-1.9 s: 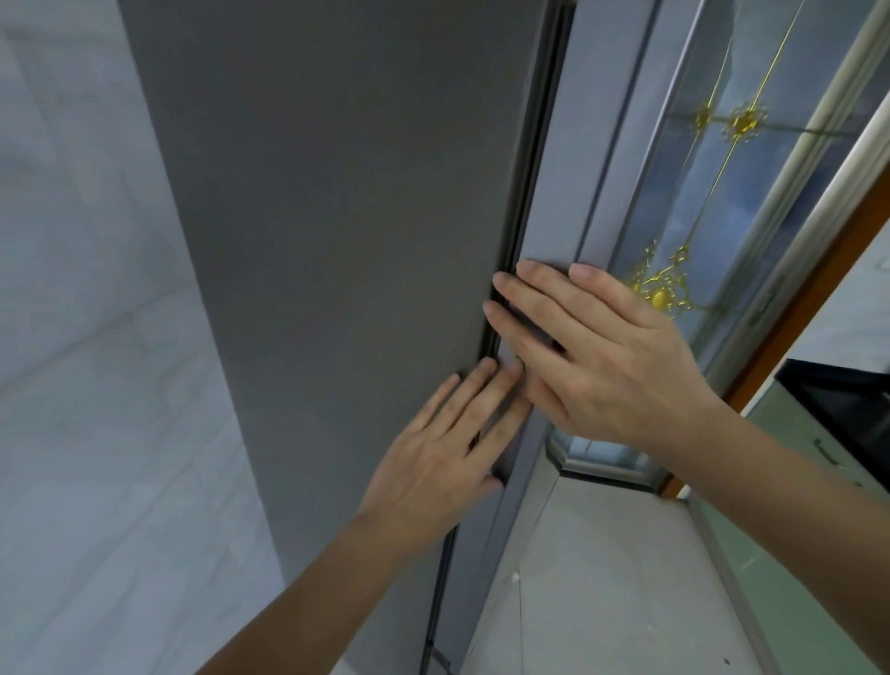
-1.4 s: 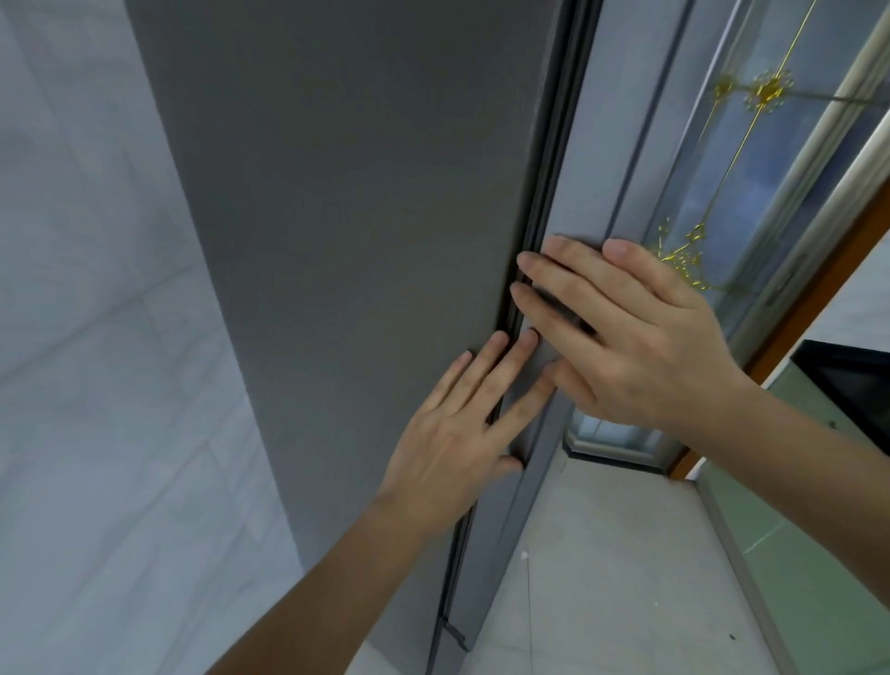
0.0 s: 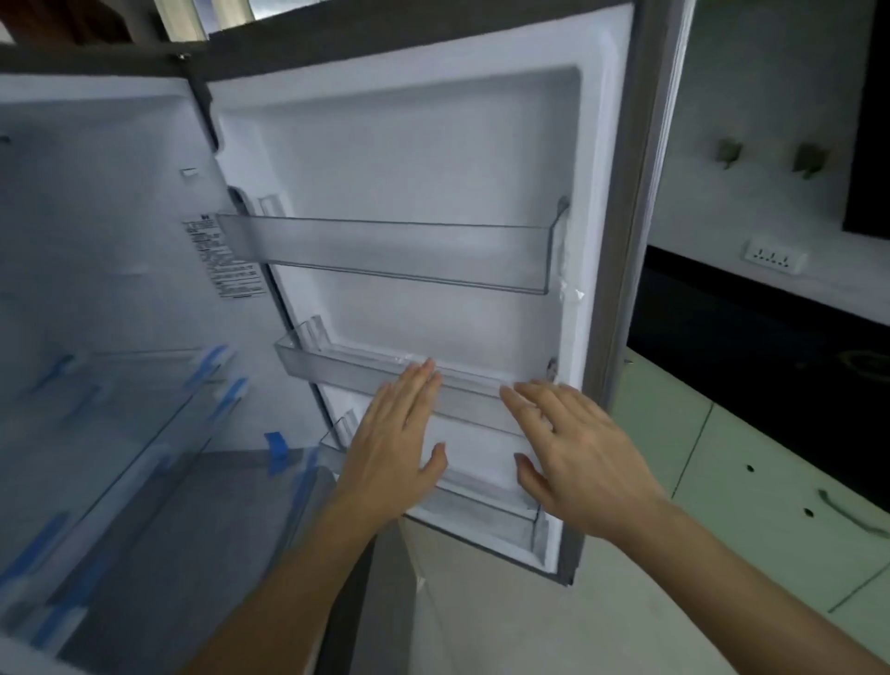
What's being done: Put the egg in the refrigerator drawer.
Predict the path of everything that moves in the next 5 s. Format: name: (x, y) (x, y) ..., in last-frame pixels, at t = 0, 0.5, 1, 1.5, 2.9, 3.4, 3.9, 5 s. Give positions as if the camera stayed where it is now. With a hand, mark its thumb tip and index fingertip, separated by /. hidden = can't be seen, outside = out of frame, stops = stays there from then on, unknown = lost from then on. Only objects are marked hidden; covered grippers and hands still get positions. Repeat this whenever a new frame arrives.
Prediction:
upper refrigerator door: (431, 285) (442, 248) (423, 237) (415, 241) (415, 241) hidden hidden hidden
left hand: (439, 443)/(433, 377) (415, 373)/(413, 321) (442, 350)/(429, 299) (473, 341)/(465, 296) (776, 663)/(829, 651) outside outside unknown
right hand: (525, 451)/(515, 393) (506, 368)/(500, 316) (509, 324)/(490, 283) (521, 319)/(514, 281) outside outside unknown

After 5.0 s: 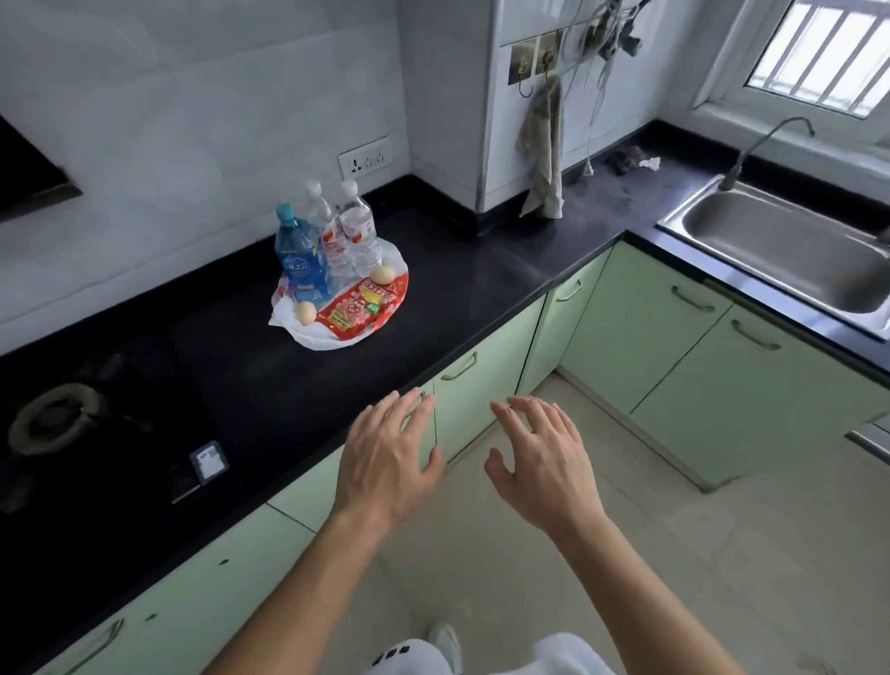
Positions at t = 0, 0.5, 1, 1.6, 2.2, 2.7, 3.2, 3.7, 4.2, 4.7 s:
light brown egg: (305, 313) (305, 313) (305, 313) (305, 313) (306, 311) (305, 322) (303, 313) (339, 265) (331, 268) (256, 348)
light brown egg: (382, 276) (382, 276) (382, 276) (382, 276) (382, 276) (378, 276) (379, 265) (394, 229) (388, 237) (303, 275)
left hand: (435, 449)/(427, 400) (433, 346)/(419, 318) (421, 277)/(396, 259) (360, 309)/(331, 294) (319, 301)/(299, 291) (319, 308)/(299, 308) (314, 293)/(315, 305) (362, 242)/(356, 245) (354, 239)/(346, 247) (272, 303)/(272, 313)
right hand: (497, 456)/(503, 412) (484, 349)/(483, 319) (465, 269)/(455, 250) (410, 285)/(397, 266) (388, 276)/(383, 261) (370, 282)/(381, 271) (371, 271)/(381, 266) (374, 236)/(387, 242) (369, 245)/(381, 250) (285, 291)/(302, 290)

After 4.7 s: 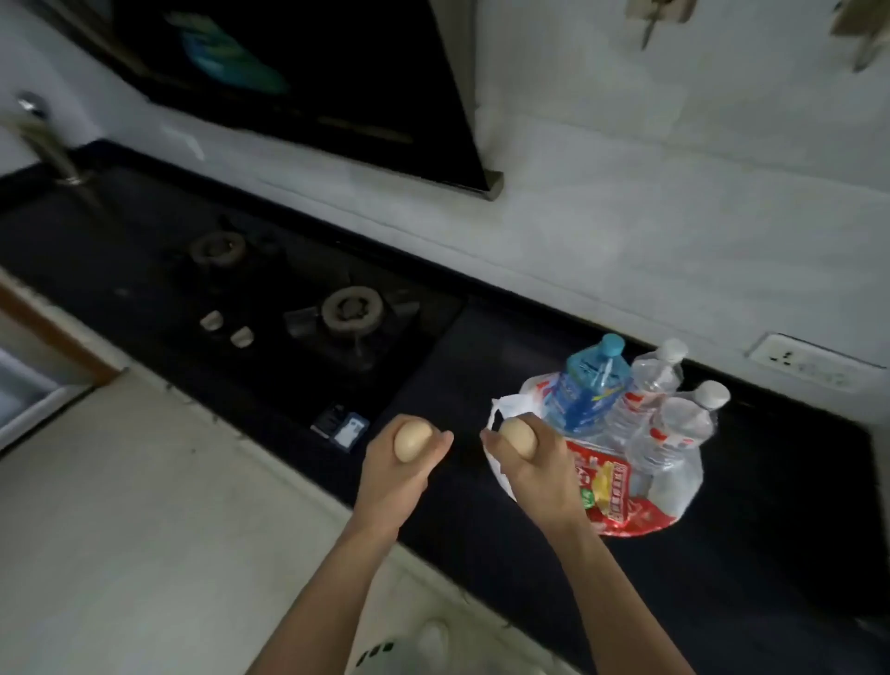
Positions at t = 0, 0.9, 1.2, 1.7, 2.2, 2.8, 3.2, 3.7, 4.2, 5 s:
light brown egg: (412, 440) outside outside outside outside outside outside outside outside outside
light brown egg: (517, 438) outside outside outside outside outside outside outside outside outside
left hand: (452, 434)/(440, 442) outside outside outside outside outside outside outside outside outside
right hand: (483, 433)/(500, 448) outside outside outside outside outside outside outside outside outside

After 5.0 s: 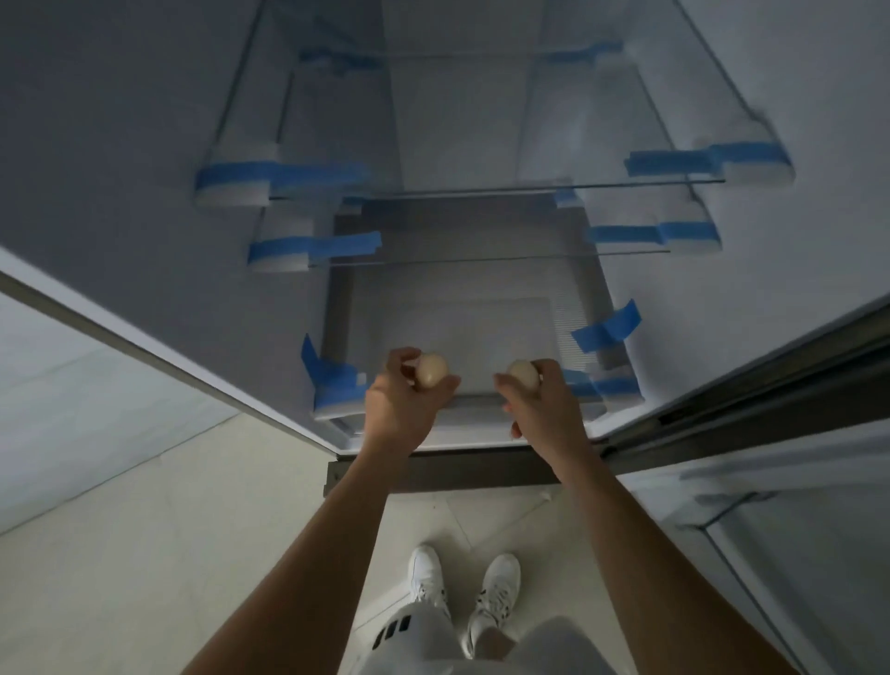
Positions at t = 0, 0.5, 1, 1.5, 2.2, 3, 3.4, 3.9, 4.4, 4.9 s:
light brown egg: (430, 370) (439, 368) (441, 374) (461, 375) (461, 375) (461, 375) (461, 375) (461, 375) (461, 375) (456, 354)
light brown egg: (523, 376) (498, 372) (493, 375) (500, 377) stops
clear plastic refrigerator drawer: (470, 355) (470, 355) (470, 355) (470, 355) (470, 355) (468, 428) (482, 481) (483, 500) (474, 491) (474, 491)
left hand: (454, 374)/(422, 356) (455, 379)/(429, 365) (465, 387)/(432, 369) (422, 358)/(410, 349) (424, 363)/(426, 339) (421, 369)/(425, 339) (421, 369)/(423, 340) (423, 370)/(424, 338) (420, 363)/(419, 343) (470, 376)/(453, 336)
right hand: (498, 372)/(515, 371) (472, 373)/(511, 362) (470, 383)/(510, 375) (514, 382)/(548, 368) (529, 426)/(495, 429) (536, 492)/(500, 484) (544, 572)/(509, 557) (538, 596)/(511, 584) (597, 635)/(579, 648) (487, 370)/(519, 354)

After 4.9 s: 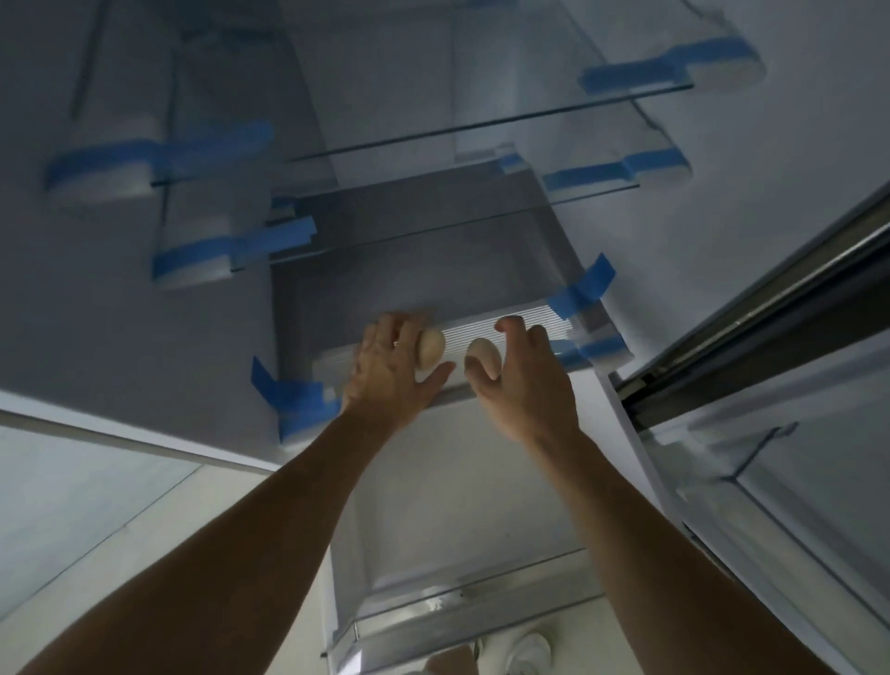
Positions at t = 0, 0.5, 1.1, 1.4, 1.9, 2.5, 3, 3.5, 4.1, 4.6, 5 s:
light brown egg: (428, 347) (422, 352) (428, 481) (429, 463) (429, 469) (428, 471) (470, 487) stops
light brown egg: (483, 358) (479, 356) (517, 471) (494, 457) (482, 456) (478, 459) (483, 473) stops
clear plastic refrigerator drawer: (473, 494) (473, 494) (473, 494) (473, 494) (473, 494) (473, 494) (473, 494) (473, 494) (473, 494) (488, 497) (469, 454)
left hand: (448, 368)/(421, 329) (441, 365)/(421, 351) (461, 485)/(435, 474) (452, 470)/(426, 458) (450, 475)/(422, 464) (453, 478)/(418, 463) (456, 481)/(405, 451) (484, 583)/(439, 525) (483, 639)/(445, 570) (478, 633)/(443, 557) (458, 561)/(422, 494)
right hand: (465, 358)/(496, 333) (455, 357)/(485, 337) (484, 481)/(505, 471) (470, 468)/(494, 453) (465, 459)/(491, 438) (464, 468)/(492, 438) (475, 479)/(501, 438) (534, 540)/(542, 484) (552, 618)/(558, 544) (547, 604)/(553, 527) (524, 538)/(536, 464)

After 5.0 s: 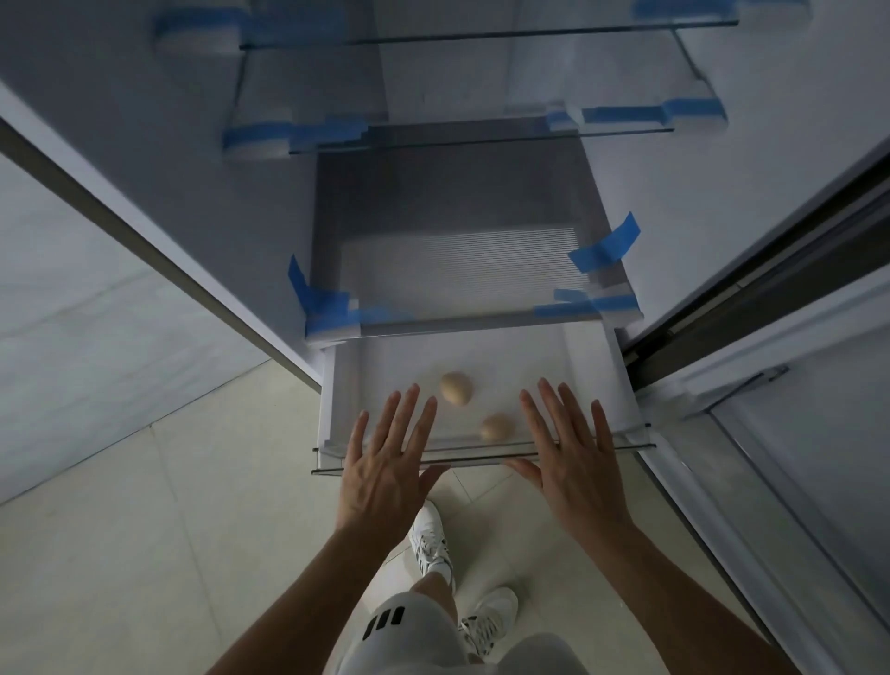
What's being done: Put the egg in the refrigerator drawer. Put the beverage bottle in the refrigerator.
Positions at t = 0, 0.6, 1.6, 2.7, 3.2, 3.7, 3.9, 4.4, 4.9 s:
clear plastic refrigerator drawer: (473, 369) (462, 288) (466, 251) (466, 251) (466, 251) hidden hidden hidden hidden
left hand: (448, 465)/(425, 405) (433, 378)/(420, 311) (448, 333)/(431, 263) (570, 391)/(546, 282) (734, 462)/(769, 374) outside outside unknown
right hand: (510, 456)/(533, 396) (496, 372)/(520, 308) (492, 335)/(501, 269) (625, 372)/(656, 277) (797, 495)/(854, 433) outside outside unknown

